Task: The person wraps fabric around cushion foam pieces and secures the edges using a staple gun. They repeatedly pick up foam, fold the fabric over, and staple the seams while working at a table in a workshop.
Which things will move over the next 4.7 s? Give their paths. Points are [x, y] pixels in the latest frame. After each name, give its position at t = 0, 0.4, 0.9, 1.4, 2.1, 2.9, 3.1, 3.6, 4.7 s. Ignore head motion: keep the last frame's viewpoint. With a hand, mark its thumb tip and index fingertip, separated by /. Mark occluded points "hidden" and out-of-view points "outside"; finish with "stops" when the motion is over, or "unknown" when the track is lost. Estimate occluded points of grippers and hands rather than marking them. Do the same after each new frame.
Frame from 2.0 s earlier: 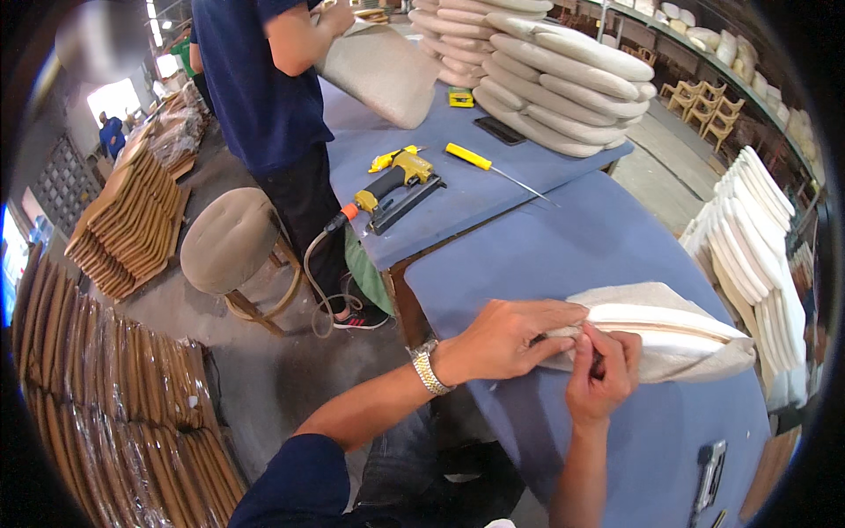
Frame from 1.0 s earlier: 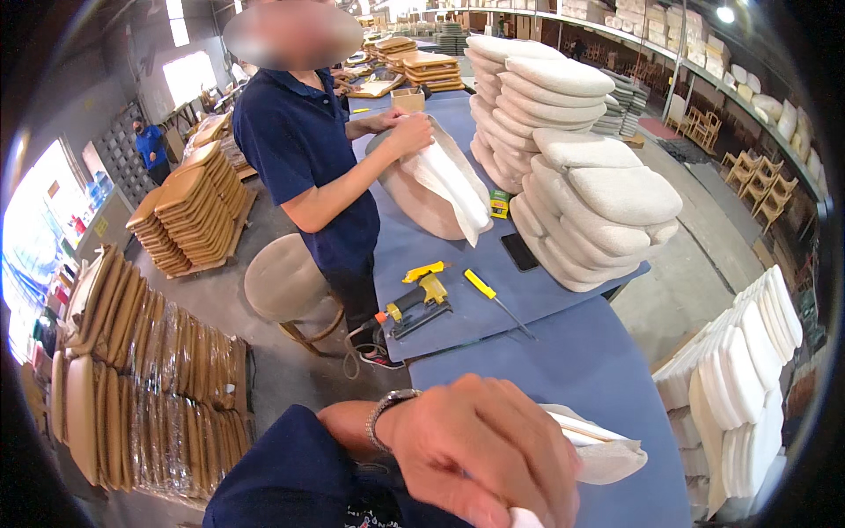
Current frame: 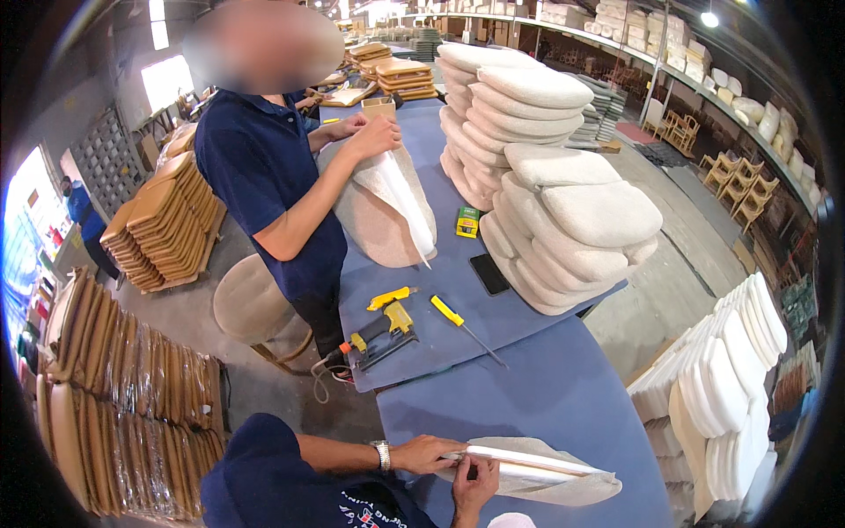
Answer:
beige fabric-covered foam cushion: [535, 470] [535, 482] [524, 504] [521, 507] [525, 506] [521, 510] [515, 506] [511, 506] [507, 511]
left hand: [451, 464]/[469, 446] [453, 488]/[469, 467] [433, 519]/[450, 494] [427, 521]/[445, 494] [439, 520]/[454, 494] [443, 515]/[458, 494] [440, 516]/[455, 496] [439, 516]/[457, 497] [427, 523]/[446, 498]
right hand: [466, 461]/[468, 459] outside outside outside outside outside outside outside/[460, 526] outside

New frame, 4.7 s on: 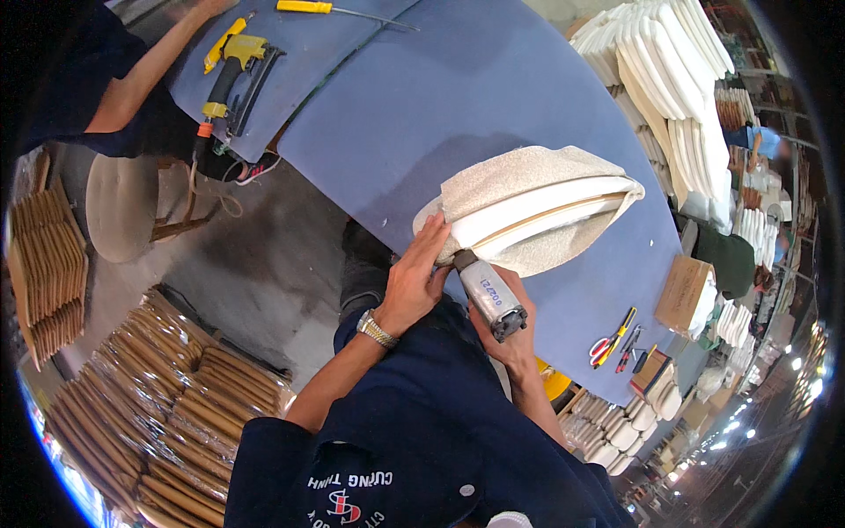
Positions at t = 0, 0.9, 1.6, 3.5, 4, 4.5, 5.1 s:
beige fabric-covered foam cushion: [531, 209] [538, 216] [537, 199] [501, 253] [492, 247] [489, 229] [436, 176]
silver pneumatic staple gun: [488, 296] [488, 304] hidden [592, 287] stops
left hand: [445, 270]/[448, 224] [436, 276]/[447, 231] [447, 258]/[448, 221] [432, 133]/[438, 142] [407, 159]/[430, 181] [385, 132]/[408, 180] [392, 162]/[388, 139]
right hand: [471, 308]/[485, 268] [463, 305]/[475, 274] [612, 247]/[620, 244] [610, 280]/[586, 256] [554, 350]/[574, 298] [575, 328]/[598, 299] [454, 264]/[460, 259]

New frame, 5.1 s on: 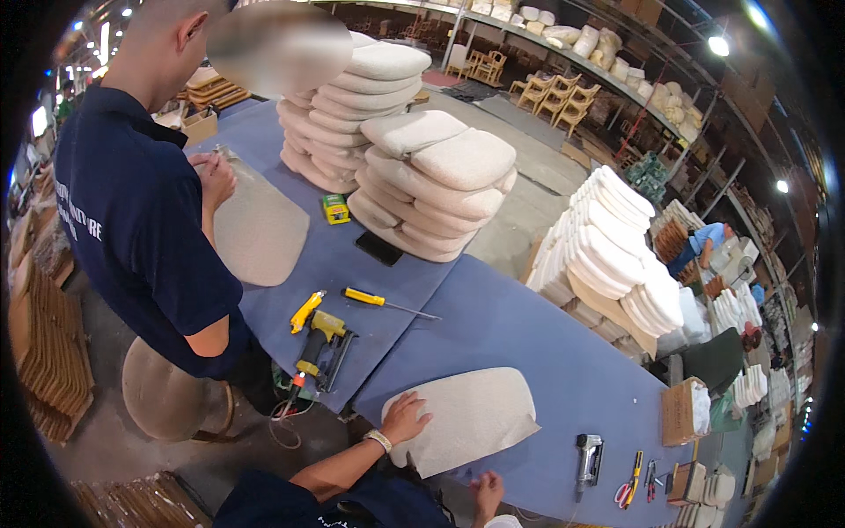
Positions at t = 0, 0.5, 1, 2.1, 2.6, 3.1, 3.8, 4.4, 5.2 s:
beige fabric-covered foam cushion: [462, 418] [465, 408] [465, 408] [479, 417] [445, 419] [453, 438] [480, 464] [494, 451] [498, 449]
left hand: [434, 413]/[427, 398] outside/[568, 493] [622, 489]/[653, 418] [456, 442]/[444, 427] [373, 430]/[364, 434] [362, 421]/[362, 431] [388, 500]/[381, 517] [527, 444]/[545, 407] [526, 445]/[542, 414]
right hand: [481, 477]/[484, 473] [491, 478]/[498, 471] [545, 481]/[556, 479] [601, 443]/[606, 441] [522, 406]/[521, 408] [541, 438]/[536, 435] [537, 438]/[543, 434] [538, 431]/[539, 435] [542, 428]/[543, 431]

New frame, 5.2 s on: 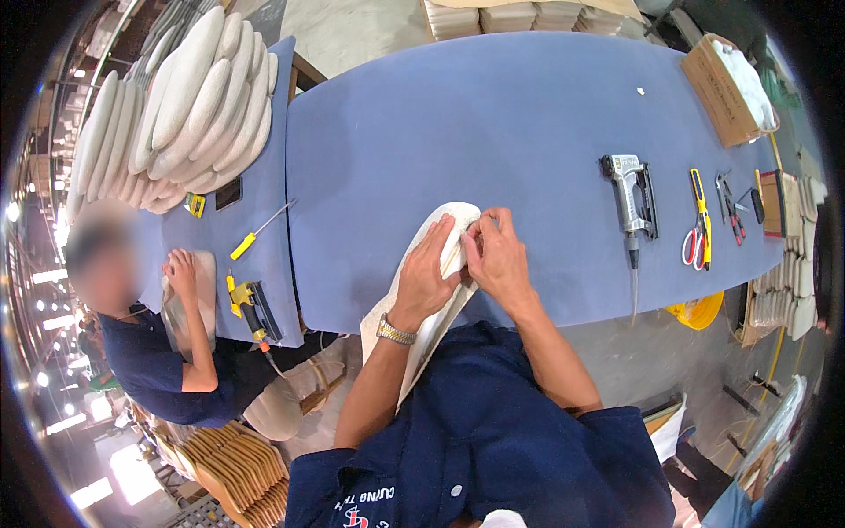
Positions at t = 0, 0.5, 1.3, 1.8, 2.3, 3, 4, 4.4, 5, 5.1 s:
beige fabric-covered foam cushion: [422, 298] [423, 297] [418, 300] [424, 298] [424, 291] [416, 277] [416, 271] stops
silver pneumatic staple gun: [630, 198] [630, 198] [630, 198] [630, 198] [630, 198] [625, 176] [498, 265] stops
left hand: [462, 270]/[450, 218] [464, 271]/[451, 213] [427, 197]/[437, 184] [448, 224]/[452, 197] [459, 244]/[443, 200] [473, 236]/[447, 206] [462, 260]/[449, 210] [464, 261]/[454, 211] [452, 253]/[451, 202] [453, 254]/[451, 203]
right hand: [464, 239]/[475, 237] [464, 233]/[479, 243] [456, 225]/[460, 239] [458, 229]/[464, 242] [462, 232]/[463, 246] [617, 192]/[633, 178] [493, 286]/[491, 237] [493, 285]/[491, 237] [491, 279]/[492, 231] [490, 277]/[491, 229]

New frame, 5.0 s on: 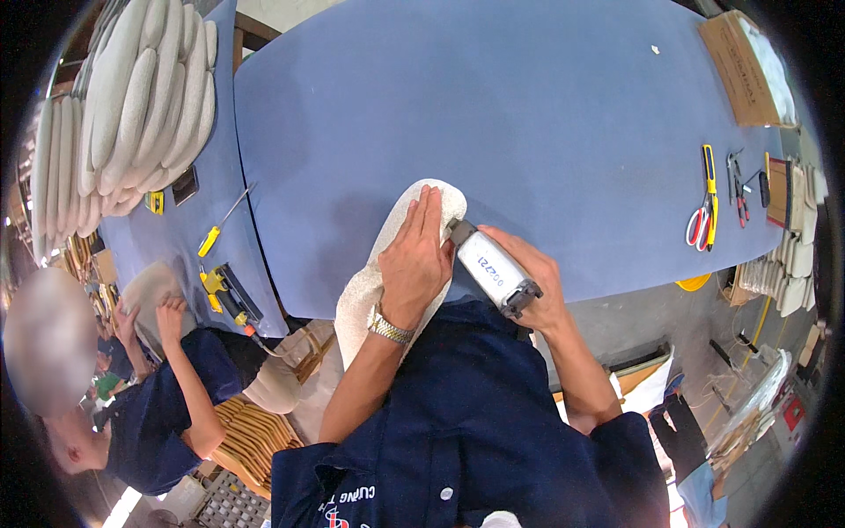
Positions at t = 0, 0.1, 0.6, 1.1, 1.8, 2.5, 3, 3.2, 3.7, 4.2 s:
beige fabric-covered foam cushion: [396, 271] [397, 269] [400, 273] [400, 285] [362, 239] [403, 228] [383, 260] [419, 224] [422, 188] [414, 202]
silver pneumatic staple gun: [494, 269] [491, 267] [496, 261] [599, 203] stops
left hand: [437, 243]/[432, 186] [438, 244]/[432, 187] [445, 247]/[438, 190] [458, 224]/[425, 184] outside outside [367, 341]/[347, 324] [382, 320]/[371, 307] [353, 322]/[355, 319] [349, 344]/[351, 337]
right hand: [484, 282]/[485, 227] [483, 280]/[483, 225] [486, 277]/[484, 228] [563, 211]/[580, 176] [399, 216]/[407, 129] [401, 295]/[361, 285] [368, 306]/[343, 287] [371, 304]/[348, 285] [677, 193]/[680, 185] [706, 212]/[710, 209]

